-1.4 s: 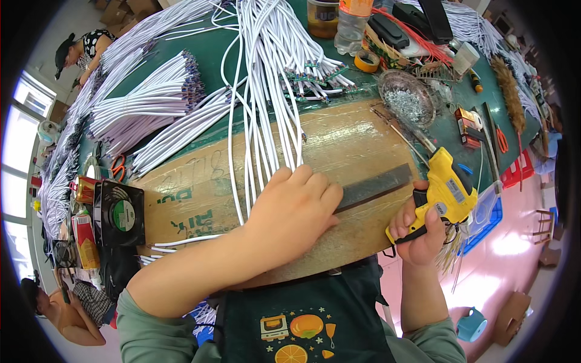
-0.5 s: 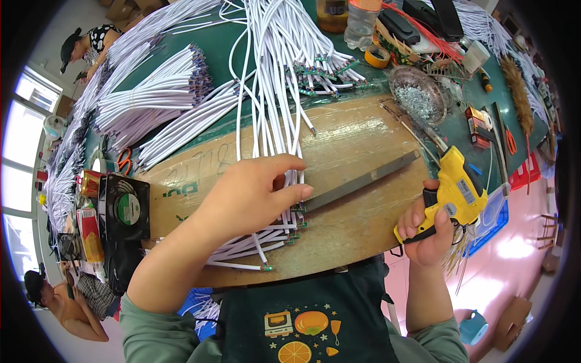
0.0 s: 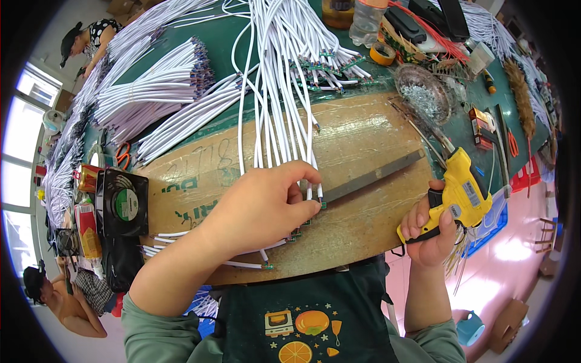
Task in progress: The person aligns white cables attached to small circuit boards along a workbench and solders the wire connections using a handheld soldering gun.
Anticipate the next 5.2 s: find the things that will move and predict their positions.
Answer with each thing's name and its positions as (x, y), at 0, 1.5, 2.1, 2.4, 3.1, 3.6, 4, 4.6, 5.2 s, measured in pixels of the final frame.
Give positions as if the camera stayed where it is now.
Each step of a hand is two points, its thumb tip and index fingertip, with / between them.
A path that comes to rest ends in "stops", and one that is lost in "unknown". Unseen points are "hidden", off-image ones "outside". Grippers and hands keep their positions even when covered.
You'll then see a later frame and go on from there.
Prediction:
flat metal file: (370, 178) (372, 185) (372, 186) (373, 185) (370, 186) (366, 191) (363, 188) (366, 189) (368, 187)
long white cable with green circuit board: (310, 141) (313, 153) stops
long white cable with blue wire tip: hidden (307, 147) (319, 142) (333, 145) (332, 152) stops
long white cable with green circuit board: hidden hidden hidden hidden (292, 149) (309, 162) stops
short white cable: hidden hidden hidden hidden hidden hidden (161, 134) (236, 209) (250, 219)
left hand: (314, 210)/(312, 187) (310, 210)/(310, 188) (319, 232)/(325, 192) (332, 229)/(344, 201) (322, 226)/(323, 216) (241, 113)/(237, 101) (217, 95)/(214, 88) (282, 214)/(282, 204) (299, 225)/(298, 218)
right hand: (449, 210)/(431, 179) (440, 215)/(437, 177) (439, 213)/(443, 172) (440, 212)/(444, 170) (444, 211)/(441, 172) (445, 209)/(447, 171) stops

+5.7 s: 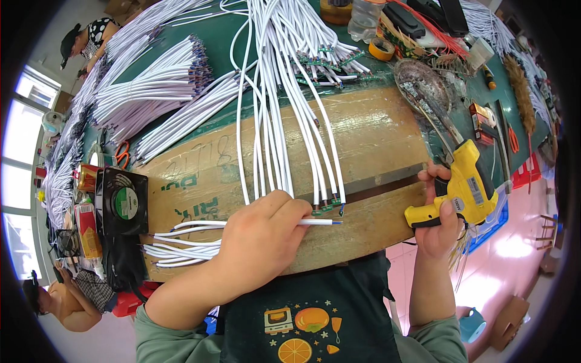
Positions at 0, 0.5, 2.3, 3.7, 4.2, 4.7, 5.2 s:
yellow soldering gun: (468, 178) (472, 183) (381, 232) (386, 224) (390, 213) (388, 214) (405, 278)
short white cable: (254, 222) (223, 239) (225, 226) (232, 215) (230, 211) stops
left hand: (305, 223)/(306, 213) (277, 245)/(281, 231) (299, 221)/(302, 211) (309, 223)/(312, 209) (307, 225)/(310, 211) (310, 221)/(308, 209) (313, 221)/(311, 213)
right hand: (448, 206)/(446, 165) (451, 210)/(449, 170) (359, 296)/(347, 237) (369, 284)/(355, 222) (379, 269)/(357, 212) (373, 274)/(353, 215) (377, 314)/(374, 279)

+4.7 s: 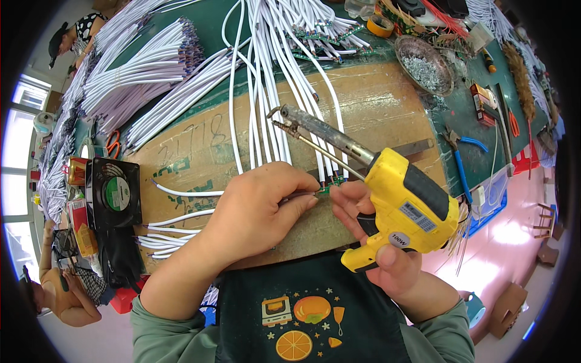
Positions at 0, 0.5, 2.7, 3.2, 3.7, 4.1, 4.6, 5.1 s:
yellow soldering gun: (397, 191) (414, 261) (418, 262) (435, 254) (475, 195) (467, 177) stops
long white cable with green circuit board: (319, 159) (319, 159) (319, 159) (319, 159) (285, 149) hidden hidden hidden
short white cable: (225, 193) (227, 193) (230, 191) (228, 193) (170, 246) (198, 234) (203, 227) hidden
left hand: (311, 202)/(309, 189) (315, 201)/(312, 193) (316, 200)/(314, 194) (313, 199)/(312, 195) (264, 230)/(265, 224) (283, 245)/(283, 222) (240, 243)/(227, 221) (208, 163)/(201, 149)
right hand: (385, 257)/(359, 193) (386, 300)/(381, 262) (403, 295)/(389, 258) (418, 287)/(403, 246) (460, 231)/(440, 189) (457, 211)/(433, 175) (458, 206)/(436, 170) (454, 206)/(433, 172)

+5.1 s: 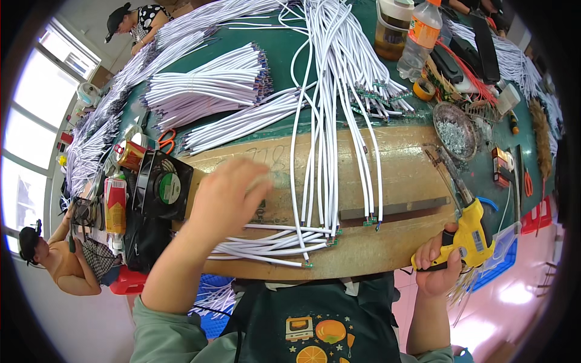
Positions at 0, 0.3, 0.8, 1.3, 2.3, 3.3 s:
yellow soldering gun: (471, 229) (470, 224) (471, 226) (471, 233) (420, 245) (424, 241)
short white cable: hidden hidden hidden (238, 168) (296, 223) (280, 224)
left hand: (269, 183)/(265, 170) (290, 109)/(286, 104) (287, 111)/(287, 107) (322, 175)/(328, 165) (367, 256)/(367, 251) (352, 233)/(352, 225)
right hand: (459, 252)/(447, 223) (459, 249)/(447, 222) (458, 253)/(446, 224) (452, 259)/(445, 225) (377, 270)/(389, 243) (388, 287)/(396, 236)

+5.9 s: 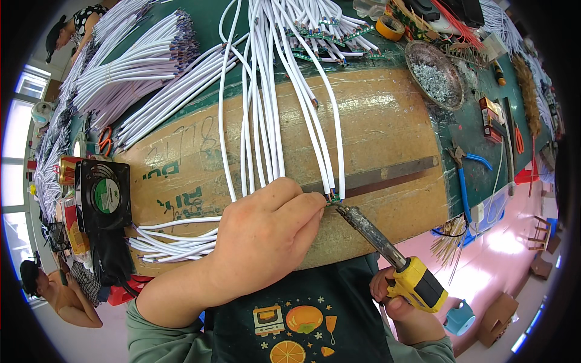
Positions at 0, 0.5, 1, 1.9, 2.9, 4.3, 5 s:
yellow soldering gun: (414, 277) (416, 278) (432, 274) (474, 199) (472, 191) (451, 222) (441, 237)
short white cable: hidden hidden hidden hidden (138, 107) (207, 222) (219, 219)
right hand: (390, 306)/(387, 283) (393, 309)/(387, 276) (406, 308)/(402, 261) (460, 233)/(441, 188) (457, 227)/(438, 181) (385, 253)/(409, 205) (391, 282)/(401, 221)

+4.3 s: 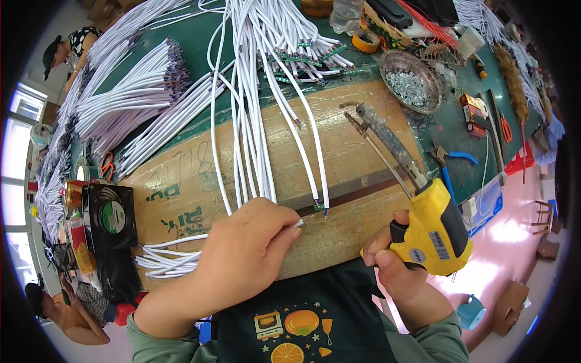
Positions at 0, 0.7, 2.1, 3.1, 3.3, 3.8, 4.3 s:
yellow soldering gun: (434, 220) (425, 235) (377, 199) (360, 203) (367, 206) (391, 206) (390, 202)
black square fan: (110, 216) (110, 216) (110, 216) (110, 216) (110, 216) (112, 211) (114, 191)
short white cable: (208, 237) (219, 235) (223, 227) stops
left hand: (292, 231)/(290, 222) (297, 225)/(296, 217) (304, 212)/(308, 200) (310, 213)/(303, 209) (308, 217)/(308, 207) (114, 201)/(91, 182) (89, 180)/(86, 174)
right hand: (373, 255)/(392, 208) (380, 281)/(385, 224) (344, 269)/(344, 201) (338, 256)/(336, 207) (333, 268)/(343, 199) (355, 251)/(361, 185) (357, 249)/(361, 185)

